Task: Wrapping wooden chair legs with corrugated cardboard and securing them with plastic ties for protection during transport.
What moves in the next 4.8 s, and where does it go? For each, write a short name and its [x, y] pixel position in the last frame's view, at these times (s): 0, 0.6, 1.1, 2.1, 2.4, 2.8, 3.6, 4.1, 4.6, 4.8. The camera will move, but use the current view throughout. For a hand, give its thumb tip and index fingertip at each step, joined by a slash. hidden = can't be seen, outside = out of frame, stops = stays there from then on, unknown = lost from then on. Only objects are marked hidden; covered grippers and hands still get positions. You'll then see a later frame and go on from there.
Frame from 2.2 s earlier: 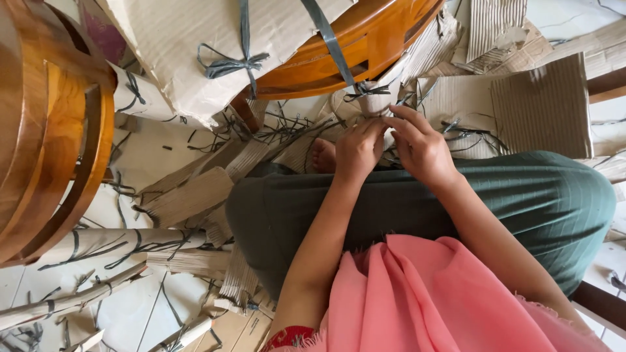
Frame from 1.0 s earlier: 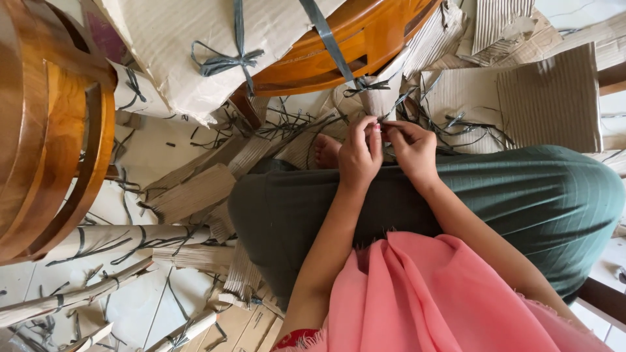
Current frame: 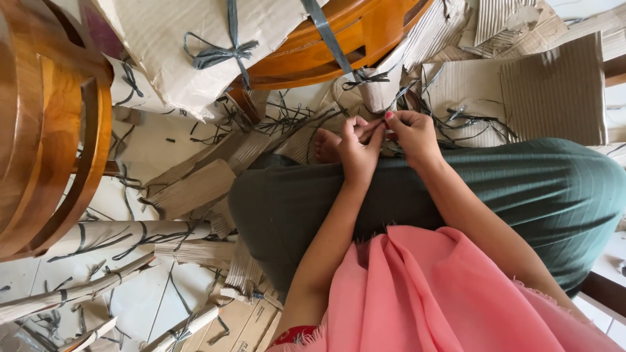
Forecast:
short gray plastic strip: hidden hidden hidden hidden [424, 92] [444, 91] [434, 96] [459, 70] [444, 94] [440, 80]
left hand: [386, 124]/[369, 123] [369, 119]/[354, 119] [406, 162]/[406, 152] [409, 159]/[413, 154] [407, 157]/[410, 154] [408, 160]/[411, 158] stops
right hand: [384, 114]/[383, 116] [400, 104]/[402, 102] [433, 155]/[437, 156] [419, 123]/[419, 118] [403, 115]/[404, 106] [443, 99]/[442, 94] [428, 108]/[428, 103] [490, 76]/[498, 68] [472, 96]/[461, 91] [446, 91]/[445, 58]

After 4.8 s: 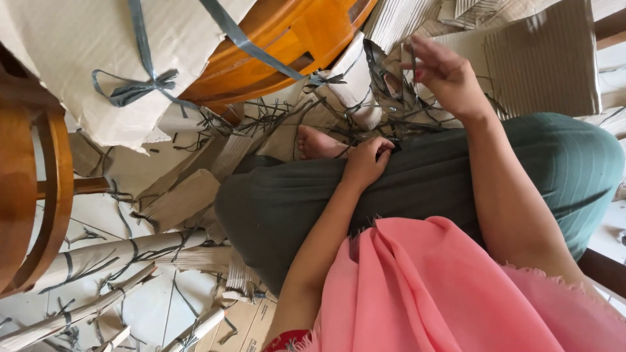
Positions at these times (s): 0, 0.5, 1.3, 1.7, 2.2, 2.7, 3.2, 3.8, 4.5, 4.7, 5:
long gray plastic tie: [450, 98] [438, 108] [426, 80] [419, 65] [397, 95] [396, 98] [409, 91] [420, 43] [346, 98] [352, 109] [359, 111]
left hand: [388, 150]/[393, 147] [386, 152]/[391, 146] [387, 151]/[391, 145] [392, 148]/[390, 136] [381, 90]/[390, 78] [390, 99]/[395, 91] [386, 106]/[387, 104] [368, 124]/[370, 119] [326, 93]/[314, 78] [324, 89]/[330, 89] [351, 122]/[343, 122]
right hand: [419, 73]/[413, 37] [439, 102]/[446, 103] [445, 93]/[439, 78] [433, 89]/[430, 64] [424, 93]/[417, 82] [422, 101]/[408, 102] [441, 83]/[438, 90] [479, 35]/[472, 45] [382, 53]/[383, 59] [378, 67]/[385, 73] [388, 88]/[389, 94]

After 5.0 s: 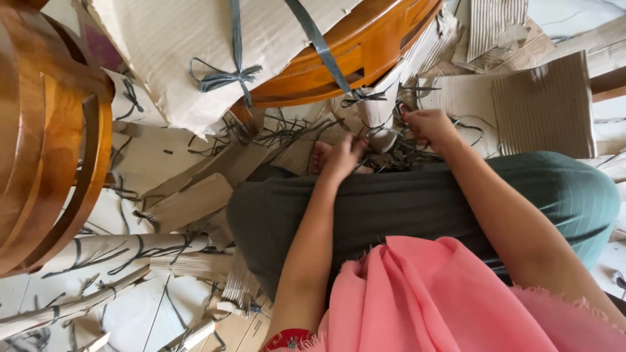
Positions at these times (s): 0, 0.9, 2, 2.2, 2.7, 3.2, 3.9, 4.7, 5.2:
long gray plastic tie: [381, 131] [384, 139] [389, 144] [390, 146] [388, 143] [386, 144] [386, 144] [384, 145] [386, 131]
left hand: [369, 142]/[360, 142] [393, 158]/[387, 159] [383, 149]/[389, 145] [383, 147]/[391, 142] [384, 154]/[395, 150] [384, 160]/[388, 157] [374, 148]/[374, 147] [388, 157]/[388, 162] [363, 147]/[370, 150]
right hand: [405, 115]/[406, 120] [399, 146]/[395, 141] [396, 148]/[394, 146] [398, 151]/[395, 148] [391, 147]/[391, 138] [381, 150]/[387, 147] [392, 138]/[388, 149] [391, 144]/[399, 155] [408, 135]/[410, 141]

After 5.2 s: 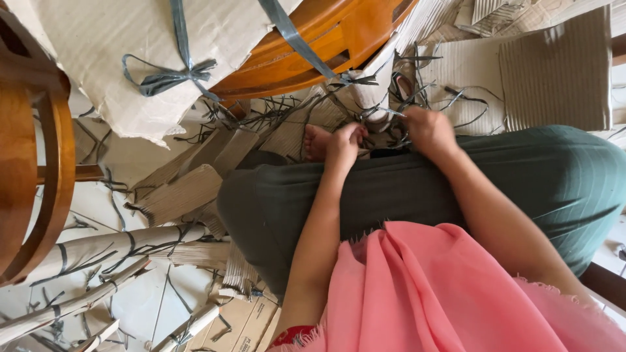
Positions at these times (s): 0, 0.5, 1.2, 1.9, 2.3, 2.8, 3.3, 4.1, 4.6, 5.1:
long gray plastic tie: [382, 112] [378, 108] [383, 108] [381, 123] [385, 129] [382, 126] stops
left hand: [358, 131]/[366, 134] [358, 130]/[364, 130] [377, 127]/[373, 123] [385, 124]/[382, 123] [386, 124]/[380, 123] [384, 130]/[379, 125] [387, 129]/[380, 125] [380, 130]/[378, 125] [378, 127]/[374, 128] [377, 129]/[374, 129]
right hand: [406, 117]/[408, 123] [394, 94]/[400, 103] [402, 101]/[408, 111] [377, 148]/[378, 160] [392, 125]/[406, 122] [387, 130]/[386, 123] [392, 127]/[386, 123] [384, 130]/[383, 123] stops

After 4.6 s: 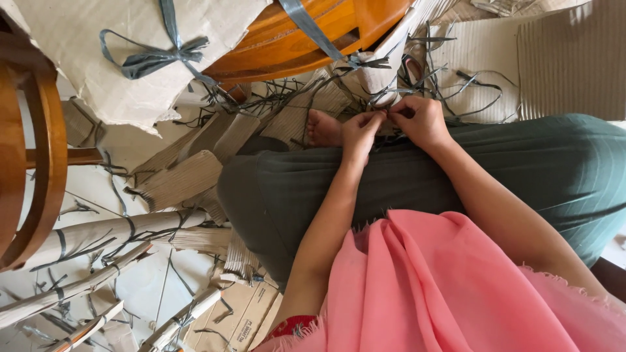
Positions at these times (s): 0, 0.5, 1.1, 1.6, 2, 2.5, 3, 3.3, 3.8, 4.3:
left hand: [384, 113]/[380, 114] [384, 114]/[381, 114] [384, 118]/[382, 115] [379, 117]/[376, 114] [381, 120]/[378, 115] [379, 116]/[373, 116] [385, 120]/[381, 114] [383, 115]/[380, 111] [369, 112]/[370, 109] [367, 110]/[367, 109]
right hand: [393, 114]/[391, 108] [391, 112]/[391, 106] [389, 113]/[389, 113] [385, 117]/[383, 116] [386, 118]/[384, 117] [389, 115]/[387, 114] [386, 115]/[385, 114] [386, 114]/[386, 111] [398, 108]/[395, 103] [405, 98]/[409, 92]

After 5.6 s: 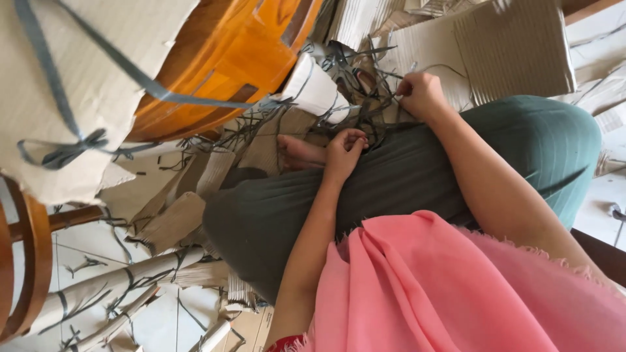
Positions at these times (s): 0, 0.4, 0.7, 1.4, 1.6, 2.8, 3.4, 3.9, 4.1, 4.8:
wooden chair with cardboard-covered seat: [181, 64] [181, 64] [181, 64] [181, 64] [181, 64] [228, 67] [196, 40] [201, 9] [194, 11] [205, 31]
dark gray plastic tie: [330, 108] [330, 108] [330, 108] [330, 108] [330, 108] hidden [324, 92] [318, 65] [314, 66] [307, 86]
long gray plastic tie: [341, 110] [341, 110] [341, 110] [341, 110] [341, 110] hidden [338, 95] [335, 68] [331, 69] [320, 88]
thin dark plastic strip: [399, 90] [407, 93] [395, 89] [414, 94] [406, 90] hidden hidden hidden hidden hidden
left hand: [362, 139]/[364, 133] [354, 141]/[358, 135] [346, 145]/[347, 138] [356, 146]/[361, 137] [353, 144]/[359, 135] [340, 125]/[336, 121] [323, 113]/[317, 106] [319, 115]/[268, 87] [308, 110]/[277, 91] [378, 145]/[377, 121]
right hand: [401, 97]/[399, 92] [405, 103]/[430, 99] [398, 93]/[402, 85] [389, 88]/[390, 81] [379, 94]/[377, 92] [320, 121]/[343, 108] [307, 105]/[340, 93] [308, 85]/[323, 75] [303, 85]/[318, 78] [293, 97]/[315, 94]

